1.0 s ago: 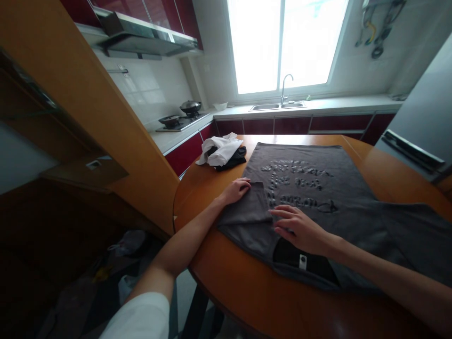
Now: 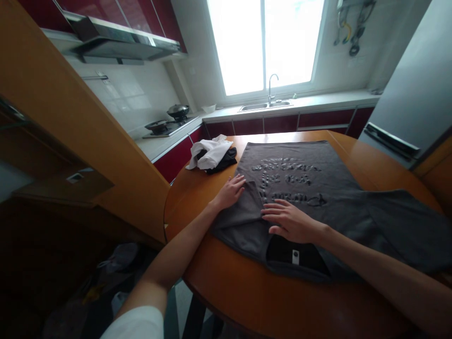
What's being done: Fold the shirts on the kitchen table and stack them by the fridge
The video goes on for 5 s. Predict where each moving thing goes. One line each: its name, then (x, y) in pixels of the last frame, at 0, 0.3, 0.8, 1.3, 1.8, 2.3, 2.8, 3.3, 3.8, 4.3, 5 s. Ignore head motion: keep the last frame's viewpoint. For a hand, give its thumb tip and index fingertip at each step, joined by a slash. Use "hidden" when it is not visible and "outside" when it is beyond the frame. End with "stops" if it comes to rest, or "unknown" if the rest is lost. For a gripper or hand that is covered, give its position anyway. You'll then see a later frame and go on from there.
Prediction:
dark gray T-shirt: (295, 195) (294, 194) (294, 195) (294, 192) (283, 191) (285, 188) (285, 190) stops
left hand: (244, 188)/(248, 181) (255, 200)/(256, 186) (250, 192)/(249, 181) (255, 198)/(254, 185) (254, 199)/(255, 186) (253, 198)/(254, 185) (254, 198)/(255, 185) stops
right hand: (267, 231)/(260, 222) (265, 235)/(256, 218) (264, 235)/(256, 218) (263, 235)/(256, 218) (328, 187)/(319, 177) (451, 221)/(433, 210) outside/(448, 198) (341, 183)/(335, 184) (347, 192)/(335, 188) (333, 182)/(334, 181) (325, 195)/(332, 181)

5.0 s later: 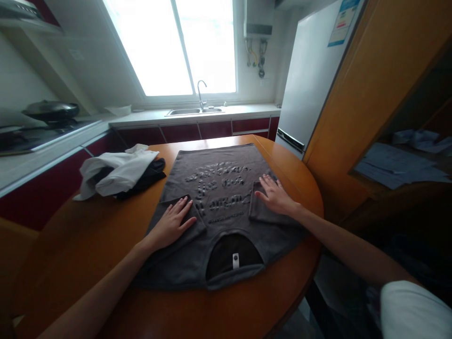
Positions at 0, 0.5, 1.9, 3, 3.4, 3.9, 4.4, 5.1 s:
dark gray T-shirt: (222, 201) (222, 200) (224, 202) (225, 204) (224, 204) (225, 204) (225, 203) (225, 210)
left hand: (194, 218)/(193, 202) (193, 218)/(192, 202) (200, 250)/(211, 222) (146, 290)/(154, 285) (135, 292)/(148, 281) (136, 282)/(147, 273) (131, 284)/(147, 275) (114, 303)/(135, 296)
right hand: (255, 194)/(259, 180) (277, 190)/(277, 179) (255, 221)/(249, 205) (295, 246)/(292, 246) (306, 241)/(295, 233) (306, 236)/(297, 234) (306, 233)/(297, 230) (311, 237)/(303, 237)

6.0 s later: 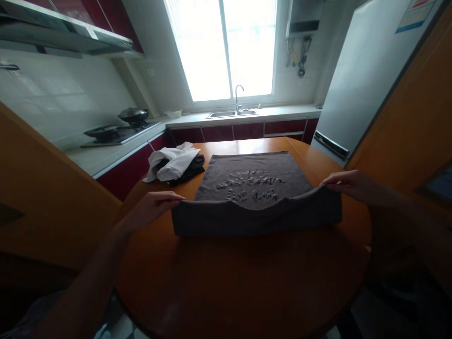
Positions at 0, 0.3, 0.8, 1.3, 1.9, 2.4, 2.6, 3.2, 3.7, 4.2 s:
dark gray T-shirt: (253, 195) (251, 190) (253, 184) stops
left hand: (181, 204)/(184, 201) (198, 197)/(198, 196) (202, 182)/(201, 183) (206, 182)/(206, 176) (240, 178)/(239, 179) (242, 180)/(244, 174) (252, 190)/(250, 178) (251, 189)/(249, 179) (226, 192)/(222, 184) (227, 192)/(224, 184)
right hand: (326, 187)/(321, 188) (302, 183)/(303, 185) (299, 174)/(300, 176) (297, 178)/(299, 177) (263, 177)/(265, 178) (263, 176)/(266, 173) (259, 184)/(260, 176) (261, 190)/(265, 181) (261, 190)/(265, 181) (285, 183)/(289, 176)

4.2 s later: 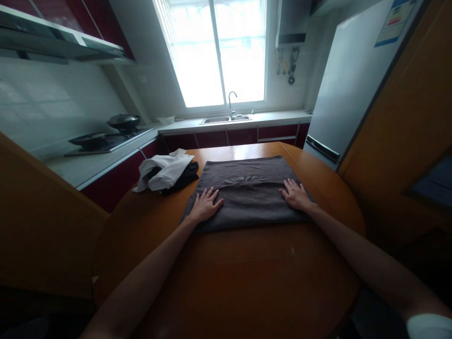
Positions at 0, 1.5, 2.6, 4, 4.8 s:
left hand: (222, 200)/(218, 191) (195, 194)/(195, 199) (215, 201)/(212, 190) (221, 204)/(222, 192) (190, 189)/(189, 185)

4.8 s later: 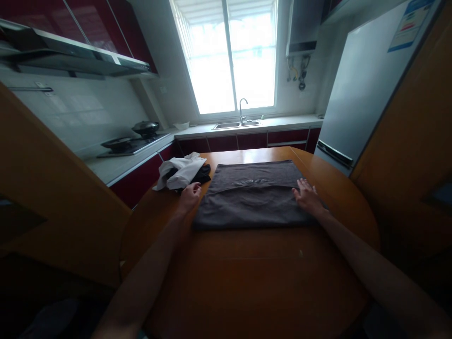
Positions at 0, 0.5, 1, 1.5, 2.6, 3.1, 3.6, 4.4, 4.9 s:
dark gray T-shirt: (257, 193) (257, 194) (257, 195) (258, 194) (256, 195) (257, 194) (258, 194) (257, 196) (256, 225)
left hand: (204, 188)/(203, 185) (210, 198)/(204, 197) (211, 196)/(205, 197) (212, 195)/(207, 192) (212, 192)/(213, 186) (220, 200)/(220, 191) (202, 222)/(205, 216) (192, 224)/(198, 223) unknown
right hand: (294, 189)/(296, 181) (294, 189)/(296, 183) (294, 189)/(296, 183) (294, 190)/(296, 184) (295, 190)/(297, 184) (294, 193)/(297, 187) (317, 203)/(313, 199) (330, 220)/(324, 220) (375, 238)/(371, 240)

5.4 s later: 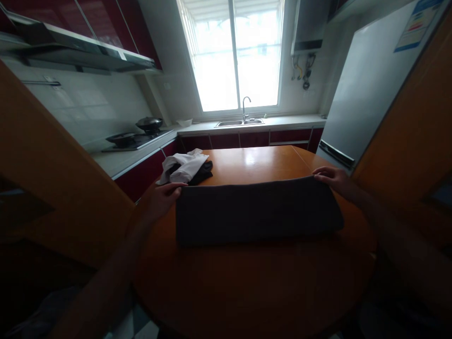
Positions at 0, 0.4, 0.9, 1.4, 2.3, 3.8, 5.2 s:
left hand: (183, 190)/(186, 187) (200, 187)/(199, 188) (206, 184)/(204, 180) (254, 198)/(251, 187) unknown
right hand: (315, 177)/(313, 177) (301, 178)/(301, 180) (295, 175)/(297, 175) (258, 195)/(260, 185) (267, 190)/(273, 181) (264, 194)/(267, 186) (265, 195)/(267, 187)

